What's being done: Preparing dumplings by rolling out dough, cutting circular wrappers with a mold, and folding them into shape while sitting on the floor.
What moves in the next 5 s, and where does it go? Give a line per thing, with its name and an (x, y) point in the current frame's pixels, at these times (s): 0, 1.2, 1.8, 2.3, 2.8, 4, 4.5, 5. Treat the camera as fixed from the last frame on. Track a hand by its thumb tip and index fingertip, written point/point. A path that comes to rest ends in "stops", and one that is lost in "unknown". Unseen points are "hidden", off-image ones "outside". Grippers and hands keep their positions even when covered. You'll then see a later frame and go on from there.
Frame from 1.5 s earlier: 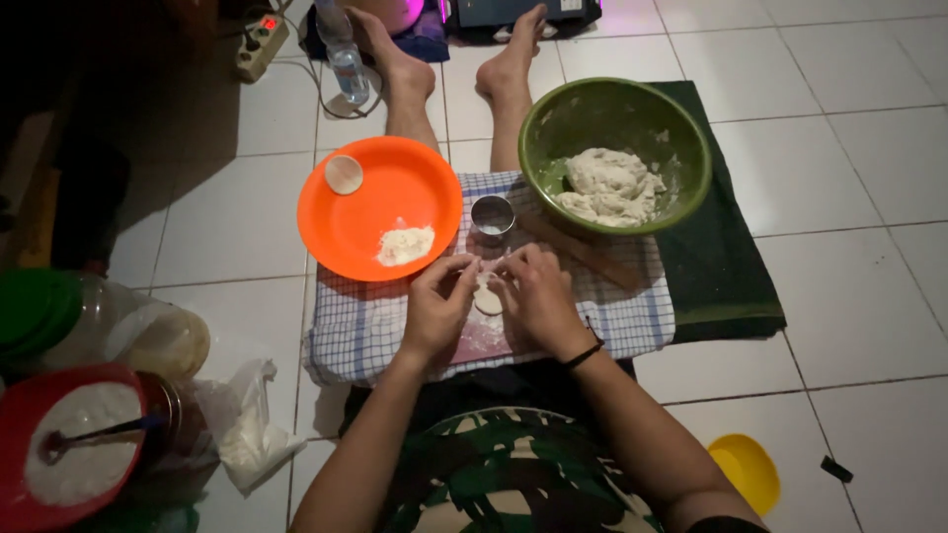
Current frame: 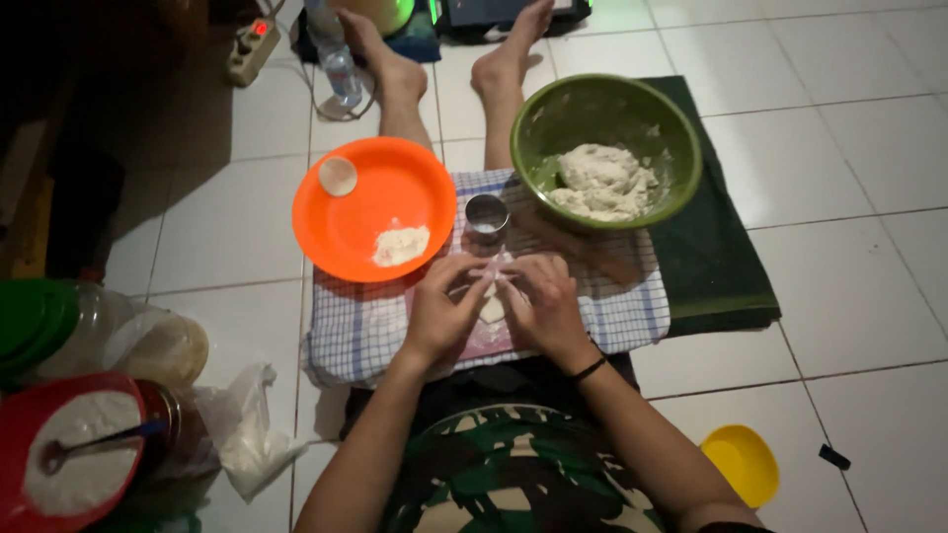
left hand: (493, 280)/(488, 261) (468, 311)/(473, 309) (479, 279)/(487, 268) (490, 287)/(492, 277) (497, 290)/(496, 281) (470, 267)/(478, 254) (472, 269)/(479, 259) (481, 282)/(485, 273)
right hand: (495, 281)/(496, 272) (405, 235)/(406, 228) (497, 270)/(489, 268) (502, 285)/(497, 283) (519, 267)/(521, 261) (518, 293)/(493, 288) (506, 353)/(493, 326) (507, 319)/(500, 298)

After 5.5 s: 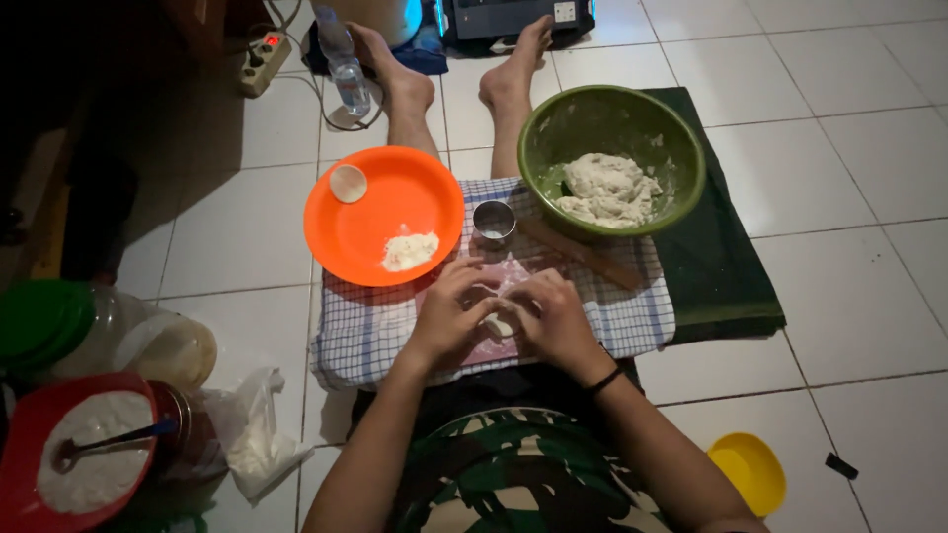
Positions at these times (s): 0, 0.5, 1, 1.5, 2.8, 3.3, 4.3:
wooden rolling pin: (582, 255) (574, 249) (576, 249) (575, 251) (508, 294) (506, 287) (506, 315)
left hand: (502, 304)/(500, 286) (500, 296)/(496, 292) (531, 330)/(532, 285) (534, 339)/(529, 285) (500, 301)/(496, 294) (494, 287)/(488, 286) (496, 326)/(489, 326)
right hand: (513, 308)/(509, 302) (594, 277)/(603, 271) (598, 291)/(609, 280) (595, 289)/(606, 277) (531, 300)/(524, 292) (542, 292)/(525, 284) (532, 317)/(521, 309)

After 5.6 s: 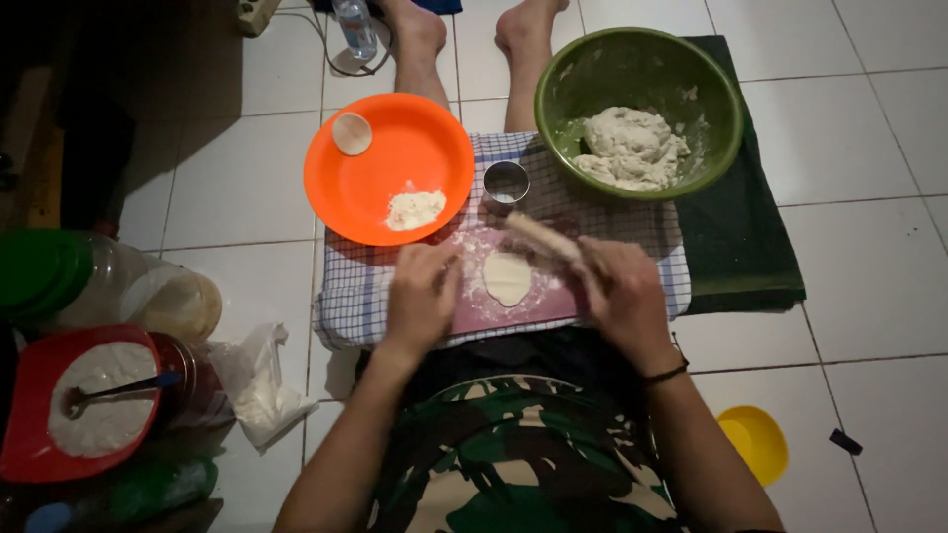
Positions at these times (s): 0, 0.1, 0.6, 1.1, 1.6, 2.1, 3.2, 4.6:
wooden rolling pin: (563, 249) (584, 240) (604, 228) (604, 228) (604, 228) (604, 228) (519, 275) (516, 263)
left hand: (458, 265)/(461, 251) (482, 272)/(481, 258) (502, 265)/(493, 257) (509, 282)/(514, 263) (496, 288)/(508, 262) (504, 271)/(502, 257) (507, 287)/(503, 270) (505, 251)/(494, 248)
right hand: (576, 269)/(579, 242) (590, 259)/(605, 238) (545, 258)/(541, 245) (516, 274)/(514, 262) (518, 277)/(514, 266) (523, 267)/(520, 239) (542, 291)/(537, 272) (534, 261)/(534, 252)

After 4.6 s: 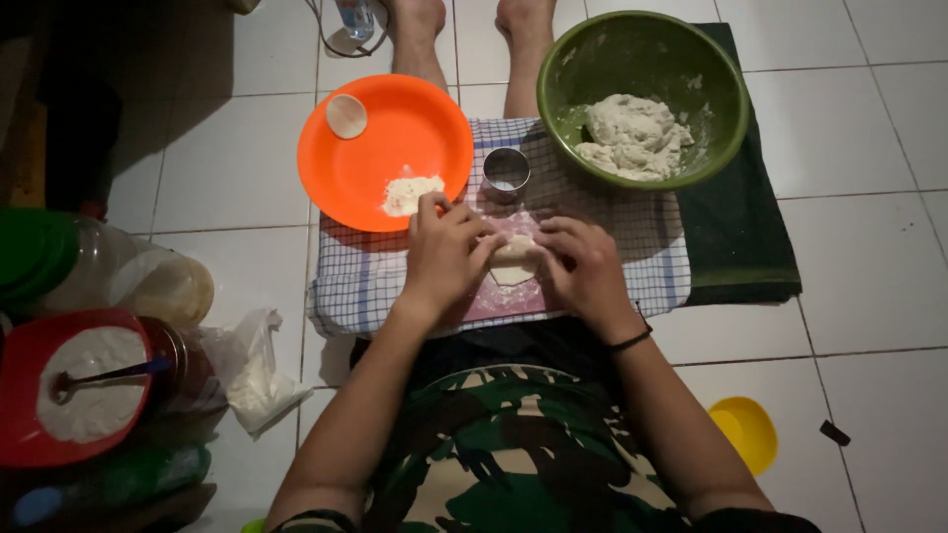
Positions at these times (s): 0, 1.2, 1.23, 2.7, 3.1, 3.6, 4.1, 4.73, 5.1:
wooden rolling pin: (515, 252) (520, 286) (521, 290) (603, 220) (603, 220) (599, 219) (512, 272) (506, 241) (507, 236)
left hand: (505, 240)/(493, 236) (508, 297)/(499, 298) (505, 292)/(499, 290) (498, 273)/(507, 239) (499, 257)/(493, 266) (487, 268)/(468, 273) (490, 277)/(493, 263) (492, 234)/(485, 236) (497, 217)/(483, 222)
right hand: (534, 250)/(534, 241) (543, 295)/(537, 285) (544, 295)/(537, 283) (523, 271)/(520, 260) (519, 263)/(524, 222) (607, 252)/(619, 242) (549, 290)/(527, 269) (527, 237)/(529, 236) (525, 218)/(528, 224)

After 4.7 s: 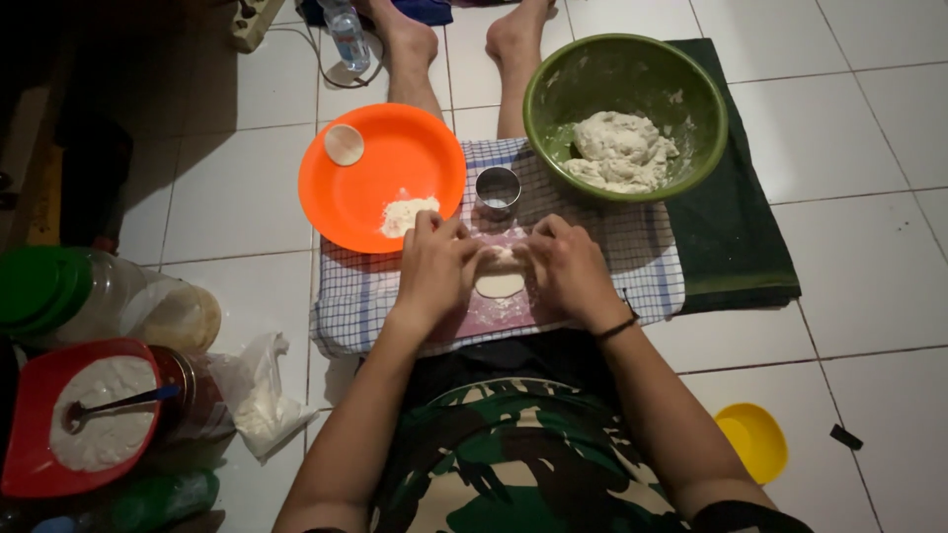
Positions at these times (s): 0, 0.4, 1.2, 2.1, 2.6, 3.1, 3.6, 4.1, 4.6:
wooden rolling pin: (501, 259) (502, 254) (500, 279) (505, 280) (502, 288) (497, 307) (494, 277) (498, 270) (503, 293)
left hand: (488, 252)/(481, 255) (492, 236)/(479, 241) (493, 277)/(484, 256) (497, 276)/(489, 267) (497, 257)/(489, 252) (493, 252)/(486, 241) (468, 292)/(471, 259) (478, 285)/(469, 285) (484, 307)/(481, 300)
right hand: (522, 253)/(525, 252) (520, 236)/(523, 241) (524, 276)/(517, 270) (527, 283)/(523, 279) (531, 295)/(522, 296) (529, 325)/(522, 320) (547, 294)/(520, 272) (531, 266)/(517, 255) (535, 293)/(523, 292)

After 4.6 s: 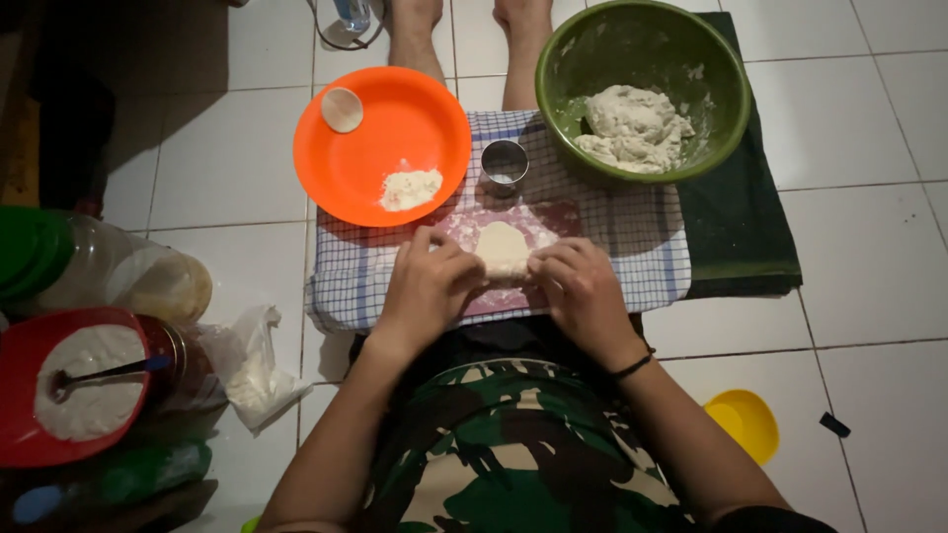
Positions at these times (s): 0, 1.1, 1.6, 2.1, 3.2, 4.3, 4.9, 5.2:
wooden rolling pin: (507, 271) (499, 242) (543, 251) (595, 209) stops
round metal dough cutter: (504, 166) (504, 166) (504, 166) (504, 166) (504, 166) (512, 206) (504, 239) (504, 239)
left hand: (484, 285)/(483, 278) (481, 219)/(467, 214) (458, 200)/(451, 194) (511, 254)/(502, 227) (489, 235)/(485, 222) (466, 211)/(469, 208) (463, 206)/(472, 208) (467, 209)/(476, 213)
right hand: (538, 272)/(527, 270) (522, 237)/(521, 230) (561, 268)/(558, 245) (610, 250)/(614, 240) (510, 243)/(514, 214) (508, 231)/(533, 218) (508, 270)/(526, 233) (509, 269)/(524, 234)

